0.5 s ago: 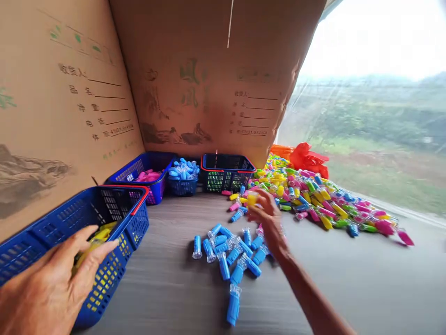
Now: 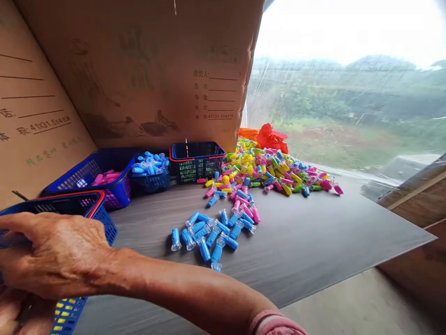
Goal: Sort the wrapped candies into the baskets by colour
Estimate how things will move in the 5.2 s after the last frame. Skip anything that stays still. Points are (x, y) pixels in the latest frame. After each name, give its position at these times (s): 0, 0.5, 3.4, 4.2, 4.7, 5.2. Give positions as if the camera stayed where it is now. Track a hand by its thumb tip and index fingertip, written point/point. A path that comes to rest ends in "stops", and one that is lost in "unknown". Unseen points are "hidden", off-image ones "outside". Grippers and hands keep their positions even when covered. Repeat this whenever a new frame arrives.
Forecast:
pink wrapped candy: hidden hidden (243, 199) hidden hidden (79, 188)

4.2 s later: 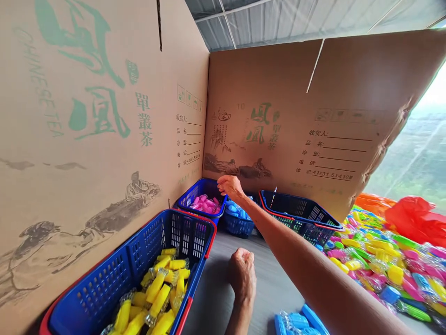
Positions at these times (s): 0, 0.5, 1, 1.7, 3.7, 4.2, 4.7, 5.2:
yellow wrapped candy: hidden hidden hidden hidden (260, 269) (259, 256) hidden hidden
left hand: (250, 256)/(255, 259) (256, 264)/(264, 264) (258, 266)/(263, 267) unknown

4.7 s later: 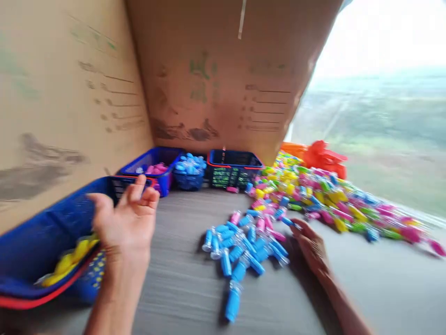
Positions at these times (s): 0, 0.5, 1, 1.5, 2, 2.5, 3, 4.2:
pink wrapped candy: (235, 218) (235, 218) (224, 189) hidden hidden hidden hidden hidden
pink wrapped candy: hidden (265, 226) (265, 226) (265, 226) (264, 224) (207, 196) (148, 169) hidden
pink wrapped candy: hidden (288, 233) (288, 233) (288, 233) (288, 233) (288, 233) (295, 225) hidden
left hand: (89, 192)/(132, 183) (237, 209)/(235, 213) (224, 180)/(226, 185) (215, 171)/(220, 178) (261, 215)/(261, 218) (267, 220)/(269, 219) (164, 160)/(161, 155) (189, 196)/(195, 199)
right hand: (293, 228)/(292, 223) (296, 226)/(296, 220) (290, 230)/(288, 227) (294, 224)/(290, 224) (281, 233)/(278, 234) (283, 236)/(281, 234) (296, 229)/(292, 226) (195, 156)/(195, 156)

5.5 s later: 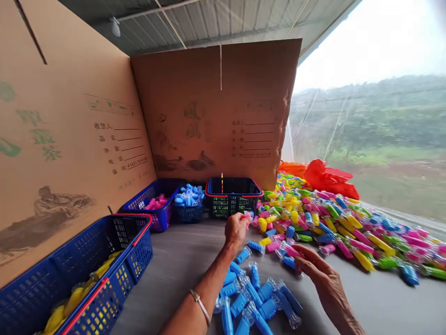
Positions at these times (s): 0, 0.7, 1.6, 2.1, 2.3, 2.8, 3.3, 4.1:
pink wrapped candy: (291, 250) (193, 211) hidden hidden hidden hidden hidden hidden
pink wrapped candy: (233, 219) (233, 219) (233, 219) (237, 222) (239, 223) (188, 206) hidden hidden
pink wrapped candy: hidden hidden (270, 244) (271, 246) (265, 247) (282, 236) (245, 223) hidden
left hand: (250, 219)/(248, 222) (174, 225)/(178, 226) (224, 240)/(226, 240) (233, 223)/(237, 222) (236, 226)/(237, 226) (191, 207)/(194, 213) (171, 215)/(172, 213) (170, 235)/(176, 238)
right hand: (295, 254)/(290, 247) (195, 202)/(196, 208) (284, 255)/(274, 241) (274, 250)/(268, 240) (273, 251)/(265, 248) (282, 243)/(280, 236) (244, 230)/(242, 225) (158, 198)/(161, 194)

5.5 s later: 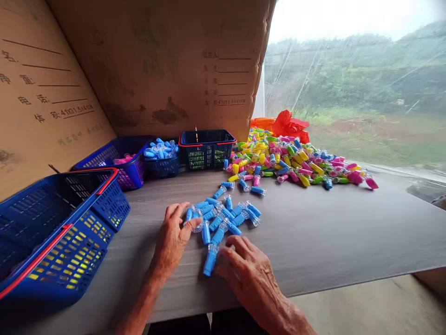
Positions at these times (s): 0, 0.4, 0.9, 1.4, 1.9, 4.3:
bunch of blue wrapped candies: (220, 219) (218, 222) (219, 218) (218, 215) (220, 217) (218, 208)
left hand: (196, 219)/(191, 208) (212, 264)/(205, 229) (227, 250)/(221, 212) (221, 244)/(220, 213) (219, 233)/(212, 211) unknown
right hand: (220, 264)/(220, 262) (242, 235)/(235, 226) (241, 232)/(239, 204) (236, 213)/(236, 196) (245, 180)/(243, 181) (151, 164)/(144, 163)

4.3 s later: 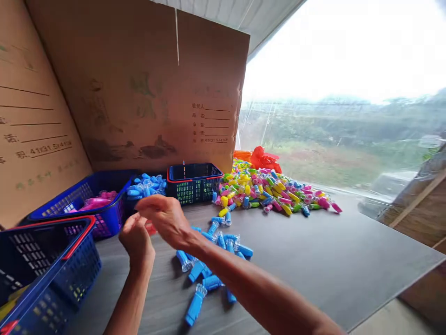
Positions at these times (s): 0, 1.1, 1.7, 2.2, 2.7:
right hand: (141, 210)/(133, 210) (223, 202)/(218, 205) (215, 194)/(216, 191) (222, 200)/(220, 203) (218, 210)/(214, 206)

